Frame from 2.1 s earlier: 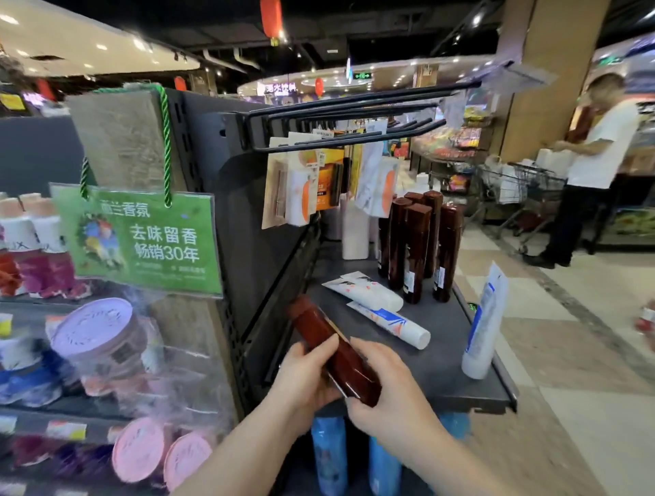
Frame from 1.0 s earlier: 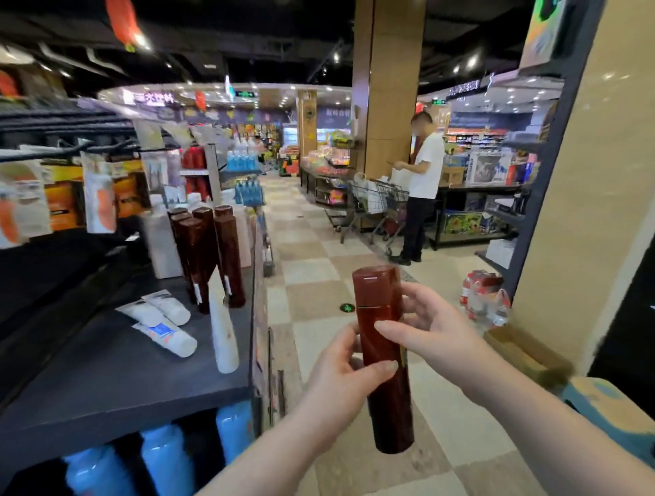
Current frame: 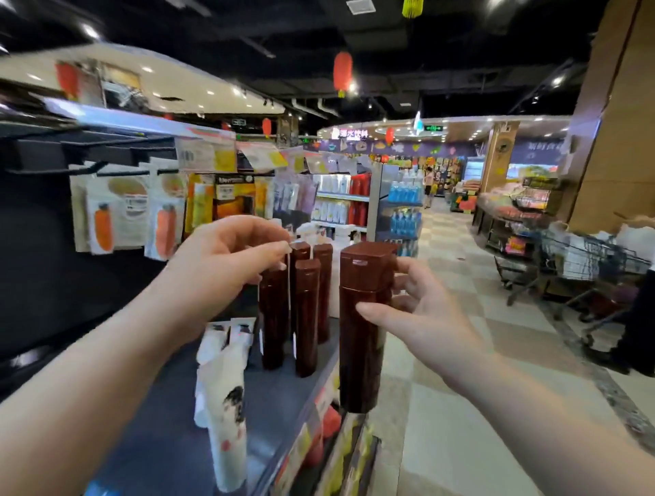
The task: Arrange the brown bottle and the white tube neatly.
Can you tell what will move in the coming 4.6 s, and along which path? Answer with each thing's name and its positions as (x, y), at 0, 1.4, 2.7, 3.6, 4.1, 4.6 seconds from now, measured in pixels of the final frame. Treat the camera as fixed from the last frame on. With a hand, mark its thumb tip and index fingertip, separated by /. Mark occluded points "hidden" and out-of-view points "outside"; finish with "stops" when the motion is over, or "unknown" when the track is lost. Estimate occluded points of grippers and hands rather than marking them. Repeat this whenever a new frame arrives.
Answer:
brown bottle with yellow sticker: (364, 325) (303, 335) stops
white tube with black print: (226, 417) (226, 417) (226, 417) (236, 414) stops
white tube with black print: (213, 341) (213, 341) (180, 335) (234, 312) (271, 383) (268, 382)
left hand: (289, 244)/(298, 241) (201, 336)/(203, 334) (173, 351)/(178, 365) (241, 371)/(224, 348) (230, 386)/(227, 363) (241, 390)/(237, 368)
right hand: (353, 307)/(371, 268) (307, 301)/(309, 255) (194, 312)/(200, 296) (228, 279)/(216, 256) (267, 346)/(257, 336) (260, 349)/(247, 338)

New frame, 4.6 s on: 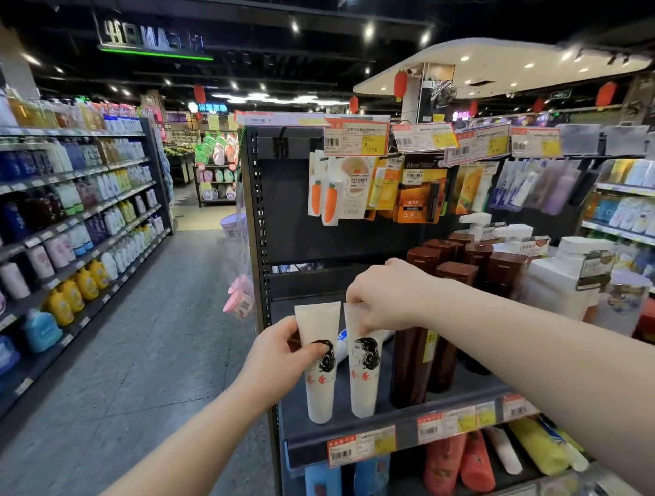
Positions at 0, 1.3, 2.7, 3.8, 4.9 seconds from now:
white tube with black print: (342, 344) (342, 344) (342, 344) (320, 273) (359, 338)
left hand: (325, 345)/(325, 325) (244, 341)/(246, 334) (286, 302)/(286, 300) (308, 276)/(322, 263) (332, 355)/(361, 343)
right hand: (353, 323)/(353, 310) (265, 303)/(257, 290) (305, 317)/(328, 306) (298, 280)/(296, 260) (359, 290)/(373, 287)

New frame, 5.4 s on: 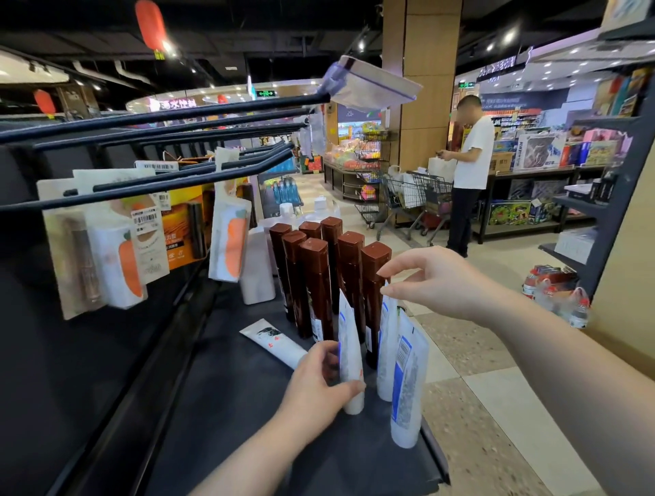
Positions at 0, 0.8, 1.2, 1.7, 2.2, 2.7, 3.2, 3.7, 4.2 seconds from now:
white tube with black print: (408, 381) (408, 381) (408, 381) (408, 381) (408, 381) (408, 381) (395, 380) (396, 379) (400, 377)
white tube with black print: (276, 344) (263, 338) (264, 371) (234, 447) (279, 450) (358, 404) (349, 397) (350, 396) (356, 395)
left hand: (361, 383)/(345, 346) (227, 391)/(210, 372) (244, 405)/(225, 384) (243, 452)/(257, 440) (294, 478)/(272, 415) (372, 416)/(363, 375) (368, 459)/(367, 415) (368, 457)/(355, 415) (373, 450)/(364, 405)
right hand: (376, 288)/(372, 278) (260, 372)/(272, 340) (273, 403)/(289, 367) outside/(233, 468) outside/(324, 458) (449, 428)/(443, 419) (416, 431)/(400, 384) (402, 433)/(393, 398) (403, 433)/(396, 401)

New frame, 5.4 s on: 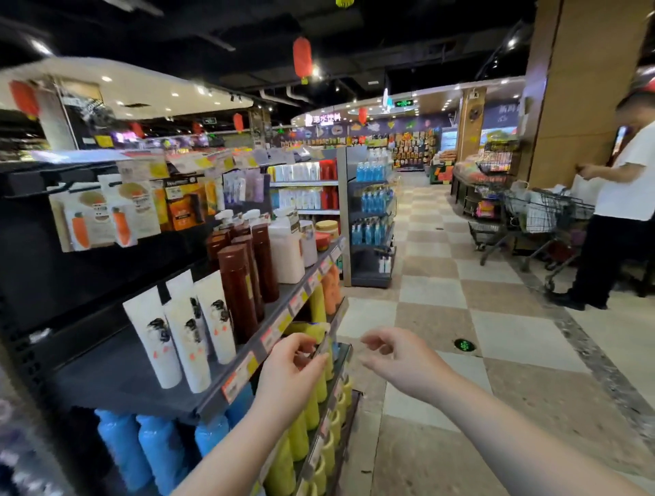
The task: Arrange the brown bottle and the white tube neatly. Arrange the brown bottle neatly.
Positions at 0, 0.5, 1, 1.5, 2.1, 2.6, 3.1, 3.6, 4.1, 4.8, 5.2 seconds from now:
brown bottle with yellow sticker: (250, 271) (250, 271) (250, 271) (250, 271) (250, 271) (250, 271) (250, 271) (223, 268) (219, 268) (207, 258) (206, 256)
brown bottle: (217, 251) (217, 251) (217, 251) (217, 251) (225, 239) (216, 241) (264, 210) stops
left hand: (329, 350)/(321, 341) (351, 295)/(347, 287) (301, 235)/(300, 224) (261, 238)/(224, 231) (247, 254)/(223, 244) (246, 254)/(219, 244) (249, 258)/(220, 244) (252, 254)/(227, 238) (248, 252)/(222, 240) (250, 259)/(224, 240) (251, 255)/(225, 233)
right hand: (357, 352)/(356, 337) (377, 299)/(376, 291) (300, 232)/(292, 230) (244, 216)/(233, 218) (223, 244)/(193, 241) (200, 250)/(169, 248) (230, 235)/(204, 236) (218, 254)/(198, 257) (216, 252)/(190, 254) (225, 250)/(197, 253) (206, 224)/(191, 231)

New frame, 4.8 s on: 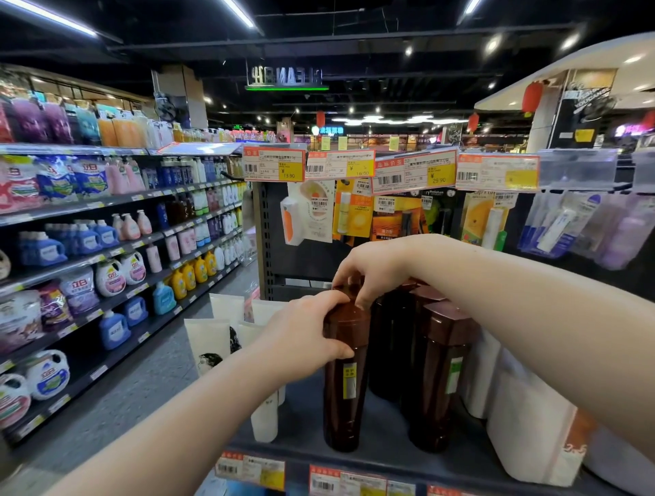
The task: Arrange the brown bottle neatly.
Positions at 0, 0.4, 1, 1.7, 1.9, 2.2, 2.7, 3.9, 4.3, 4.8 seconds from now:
brown bottle with green sticker: (440, 378) (440, 378) (440, 378) (441, 376) (440, 378) (433, 387) (409, 389) stops
left hand: (356, 347)/(355, 292) (358, 342)/(356, 284) (357, 341)/(355, 291) (370, 329)/(348, 271) (385, 333)/(363, 275) (378, 342)/(376, 284) (369, 341)/(369, 289) (389, 338)/(381, 283) (383, 335)/(376, 283) (377, 324)/(368, 277)
right hand: (351, 307)/(327, 288) (359, 258)/(339, 258) (343, 281)/(322, 262) (418, 313)/(426, 292) (431, 339)/(425, 301) (423, 342)/(406, 304) (397, 345)/(381, 304) (414, 314)/(404, 288) (436, 274)/(420, 261) (416, 287)/(404, 258)

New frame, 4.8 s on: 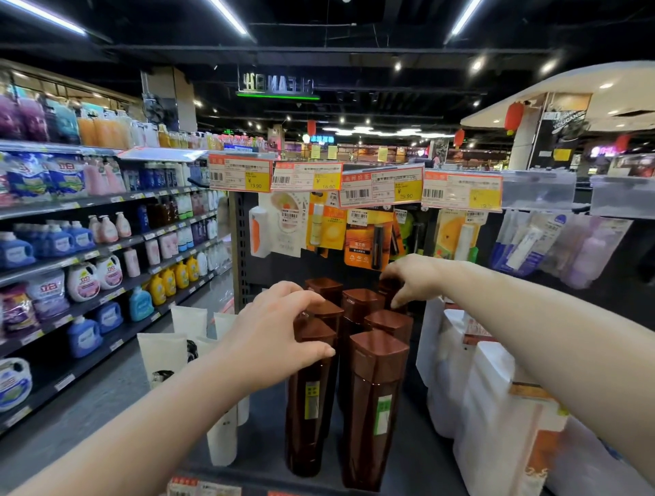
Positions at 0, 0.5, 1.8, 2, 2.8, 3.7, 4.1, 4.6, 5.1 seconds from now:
brown bottle with green sticker: (372, 410) (372, 410) (372, 410) (372, 410) (370, 412) (399, 414) stops
brown bottle: (389, 325) (389, 325) (386, 324) (387, 324) (402, 375) (390, 356) (399, 327) stops
left hand: (340, 342)/(334, 293) (342, 348)/(339, 295) (334, 361)/(330, 302) (329, 355)/(329, 306) (323, 355)/(330, 305) (325, 368)/(303, 304) (331, 405)/(307, 362) (332, 416)/(309, 371) (330, 435)/(310, 395)
right hand: (387, 303)/(377, 272) (390, 290)/(392, 277) (395, 332)/(359, 310) (391, 337)/(365, 309) (375, 342)/(338, 330) (403, 372)/(372, 336) (326, 319)/(303, 283) (326, 322)/(297, 294) (316, 284)/(309, 269)

